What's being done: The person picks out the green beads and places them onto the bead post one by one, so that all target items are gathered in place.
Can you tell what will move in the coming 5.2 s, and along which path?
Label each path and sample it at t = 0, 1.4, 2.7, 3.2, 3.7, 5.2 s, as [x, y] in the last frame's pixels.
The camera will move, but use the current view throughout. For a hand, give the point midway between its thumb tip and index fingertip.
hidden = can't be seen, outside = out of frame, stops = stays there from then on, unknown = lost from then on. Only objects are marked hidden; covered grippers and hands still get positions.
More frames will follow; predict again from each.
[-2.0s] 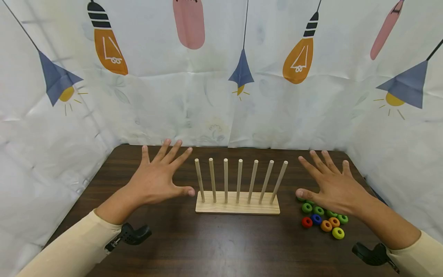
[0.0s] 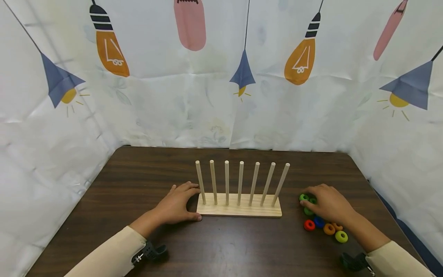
green bead: [304, 199] [305, 178] [306, 162] [301, 160] [296, 159] [275, 160]
right hand: [296, 201] [300, 181] [301, 164] [296, 162] [291, 162] [270, 164]

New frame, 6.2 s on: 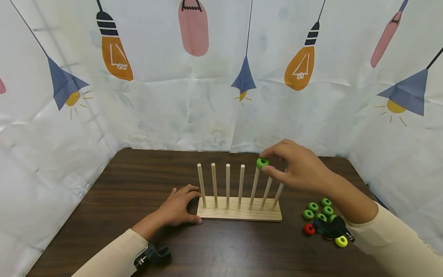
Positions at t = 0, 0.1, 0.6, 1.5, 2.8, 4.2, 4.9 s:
green bead: [262, 163] [261, 163] [254, 163] [241, 163] [220, 162] [199, 163] [205, 205]
right hand: [257, 166] [255, 166] [248, 166] [235, 166] [213, 164] [190, 165] [220, 163]

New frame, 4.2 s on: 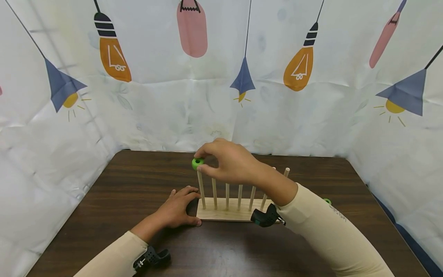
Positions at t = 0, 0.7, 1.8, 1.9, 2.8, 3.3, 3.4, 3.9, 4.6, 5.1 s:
green bead: [198, 164] [204, 206] stops
green bead: [308, 214] [308, 214] [308, 214] [308, 214] [308, 214] [306, 214] [306, 214] [303, 195] [303, 180] [303, 173]
right hand: [189, 166] [219, 165] [296, 172] [299, 176] [300, 217] [301, 219] [301, 218] [297, 200] [297, 185] [297, 178]

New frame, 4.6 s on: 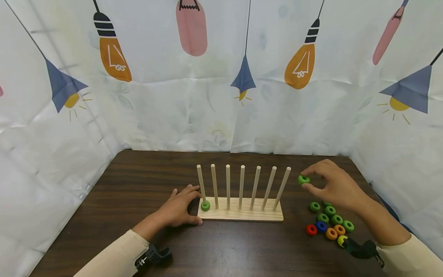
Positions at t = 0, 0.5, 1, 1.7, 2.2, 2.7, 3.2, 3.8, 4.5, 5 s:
green bead: [304, 180] [304, 172] [301, 167] [293, 164] [283, 165] [276, 164] [270, 165] [263, 165] [253, 165] [248, 164]
right hand: [298, 185] [299, 177] [296, 172] [287, 169] [279, 169] [271, 170] [265, 170] [256, 170] [246, 170] [241, 168]

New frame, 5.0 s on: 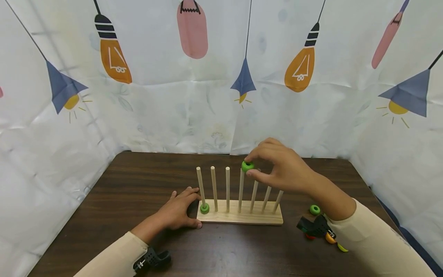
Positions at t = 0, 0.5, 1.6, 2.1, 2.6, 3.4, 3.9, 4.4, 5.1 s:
green bead: [248, 166] [241, 166] [225, 166] [216, 165] [206, 166] [198, 166] [204, 204] stops
right hand: [241, 170] [234, 170] [216, 169] [208, 169] [199, 169] [188, 171] [192, 171] [231, 164] [277, 164]

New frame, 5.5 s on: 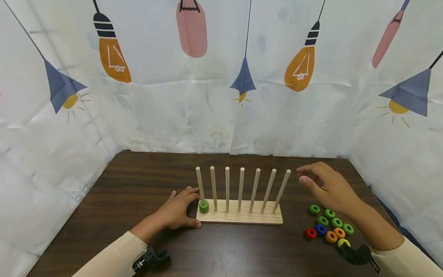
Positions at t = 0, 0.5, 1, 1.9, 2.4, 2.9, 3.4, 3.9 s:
green bead: [314, 209] [314, 209] [314, 209] [312, 198] [313, 182] [314, 175] [306, 169] [299, 168]
right hand: [294, 177] [303, 198] [309, 215] [307, 203] [308, 185] [309, 177] [302, 171] [294, 170]

